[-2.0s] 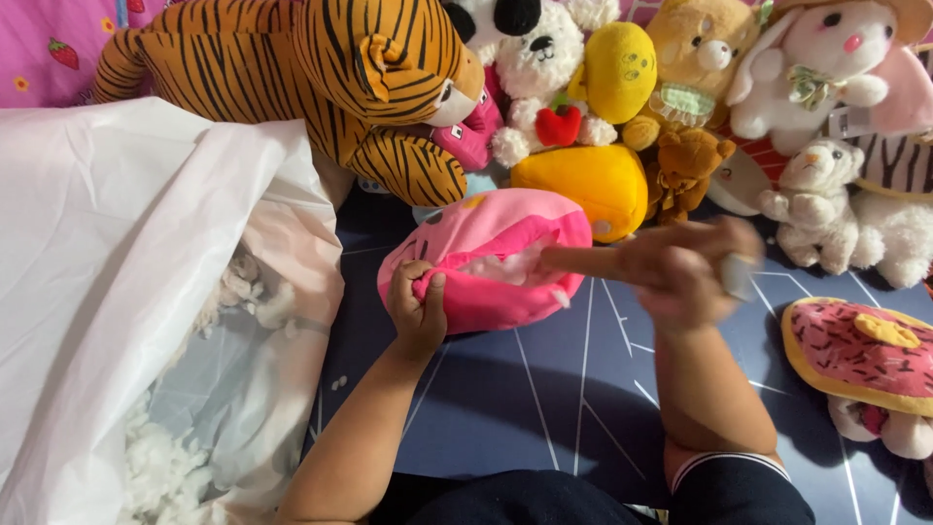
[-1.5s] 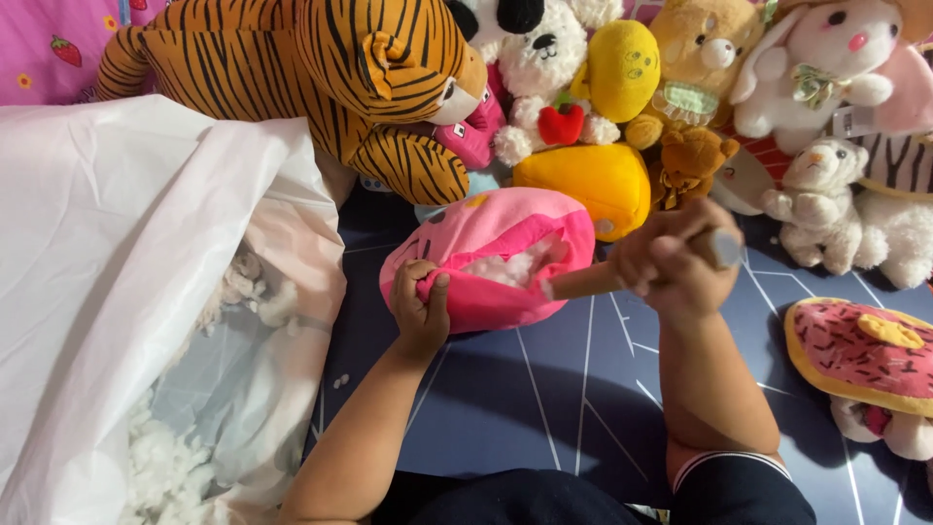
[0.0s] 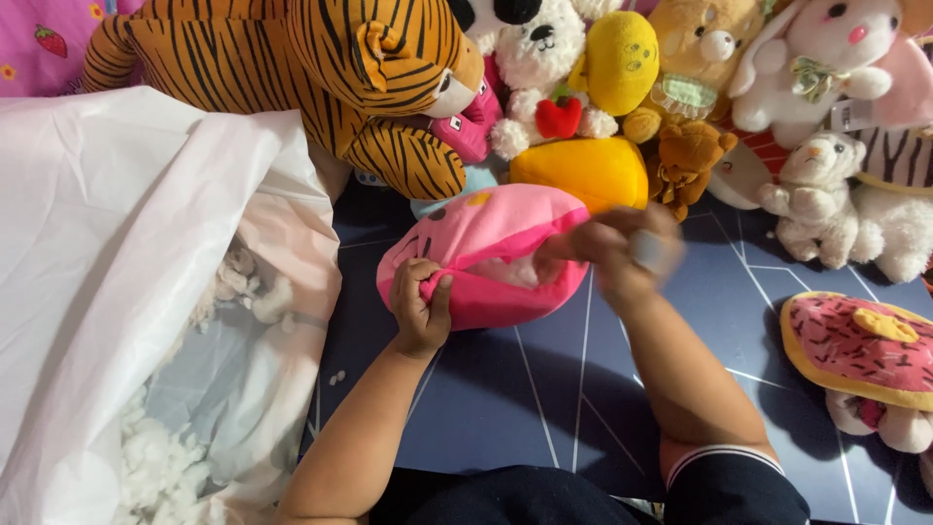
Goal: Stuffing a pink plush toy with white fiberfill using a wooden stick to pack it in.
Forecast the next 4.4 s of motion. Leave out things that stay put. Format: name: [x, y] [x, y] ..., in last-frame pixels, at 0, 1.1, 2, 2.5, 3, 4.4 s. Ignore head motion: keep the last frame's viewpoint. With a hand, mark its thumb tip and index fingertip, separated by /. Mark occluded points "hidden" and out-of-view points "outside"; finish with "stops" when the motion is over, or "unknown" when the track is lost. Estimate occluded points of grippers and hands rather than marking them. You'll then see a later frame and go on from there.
wooden stick: [595, 254] [560, 259] [522, 279] [514, 280] [542, 282] [587, 239]
left hand: [448, 272]/[444, 275] [450, 273]/[447, 277] [478, 288]/[471, 288] [469, 288]/[465, 282] [465, 281]/[459, 278] [461, 280]/[455, 276]
right hand: [559, 224]/[604, 236] [572, 243]/[583, 259] [513, 275]/[526, 281] [505, 273]/[517, 279] [539, 272]/[547, 282] [573, 220]/[586, 233]

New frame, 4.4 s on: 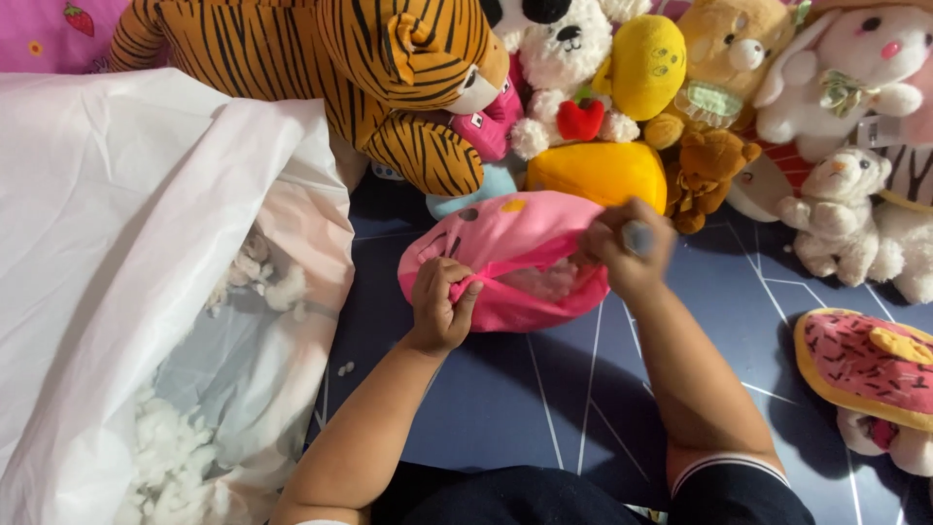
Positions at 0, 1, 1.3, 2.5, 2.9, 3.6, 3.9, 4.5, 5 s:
pink plush toy: [506, 262] [510, 262] [514, 265] stops
wooden stick: [609, 246] [589, 265] [656, 303] [553, 291] [561, 297] [569, 342] [539, 310] [603, 300] [636, 274]
left hand: [481, 280]/[475, 276] [478, 279]/[475, 279] [483, 284]/[477, 279] [500, 300]/[501, 290] [497, 295]/[490, 282] [493, 290]/[485, 285] [492, 291]/[487, 286] [488, 280]/[482, 279] [487, 281]/[483, 280]
right hand: [596, 227]/[608, 241] [589, 247]/[602, 262] [702, 322]/[720, 328] [548, 289]/[558, 293] [556, 300]/[552, 308] [545, 360]/[570, 377] [510, 324]/[526, 327] [572, 304]/[598, 315] [614, 266]/[631, 277]

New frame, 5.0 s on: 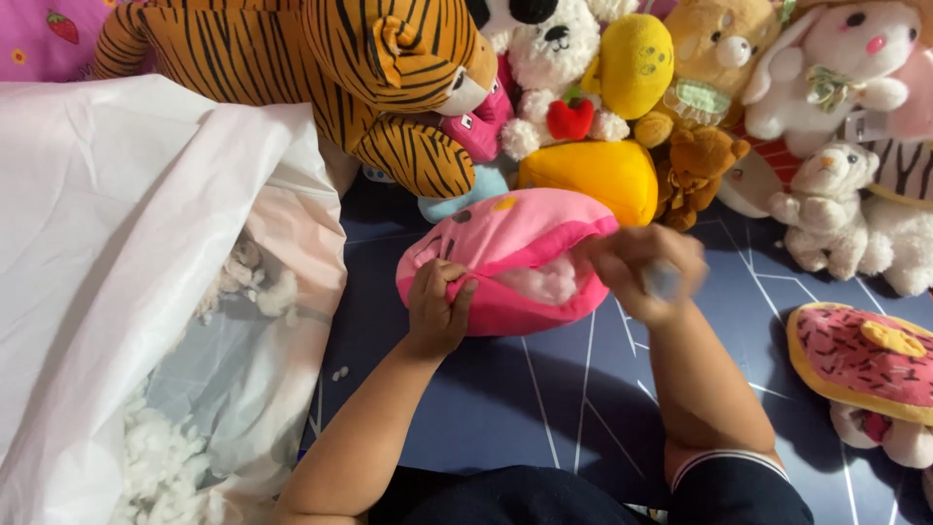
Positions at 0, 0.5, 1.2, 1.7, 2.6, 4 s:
wooden stick: [622, 265] [621, 261] [595, 272] [554, 277] [540, 290] [529, 301]
right hand: [600, 258]/[618, 268] [600, 257]/[613, 267] [579, 263]/[595, 276] [554, 276]/[575, 287] [538, 296]/[539, 305] [513, 314]/[535, 321]

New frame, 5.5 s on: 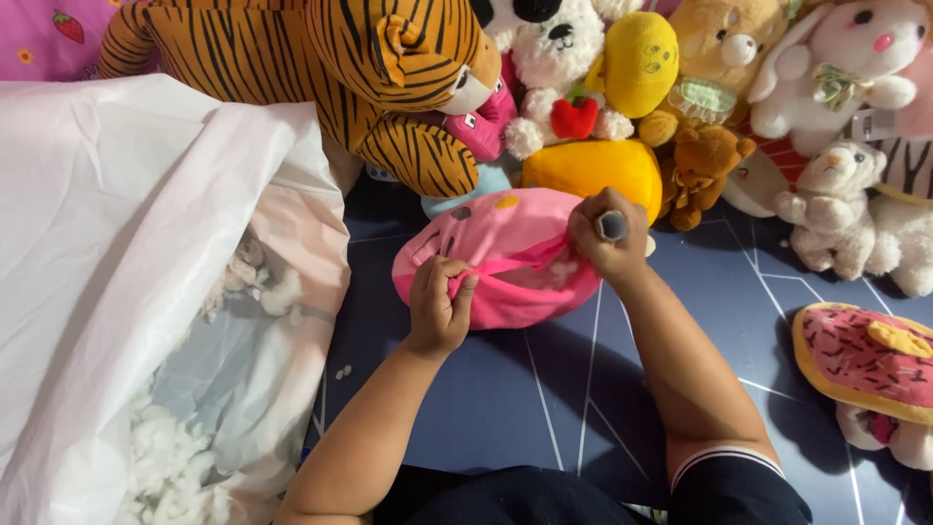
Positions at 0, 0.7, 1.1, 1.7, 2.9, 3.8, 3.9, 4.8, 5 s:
wooden stick: [592, 236] [632, 273] [603, 263] [652, 287] [550, 277] [542, 274] [532, 273] [565, 255] [618, 275]
right hand: [573, 221]/[588, 232] [620, 260]/[638, 277] [592, 250]/[606, 261] [656, 277]/[673, 294] [562, 271]/[569, 286] [543, 270]/[541, 275] [518, 267]/[532, 271] [555, 242]/[571, 245] [622, 268]/[640, 283]

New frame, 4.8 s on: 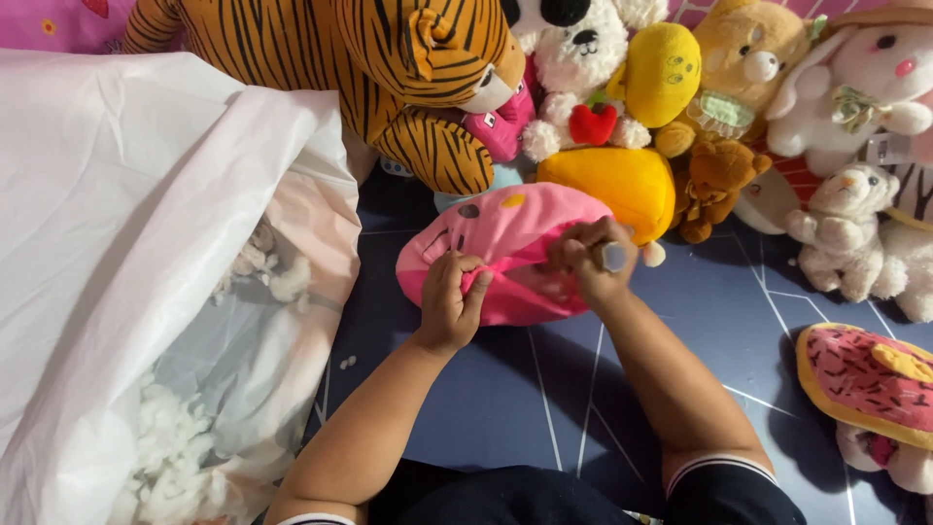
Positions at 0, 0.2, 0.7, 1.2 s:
wooden stick: [580, 260] [638, 282] [645, 277] [650, 296]
right hand: [571, 246]/[587, 250] [643, 275]/[660, 291] [645, 267]/[658, 284] [645, 288]/[663, 304]

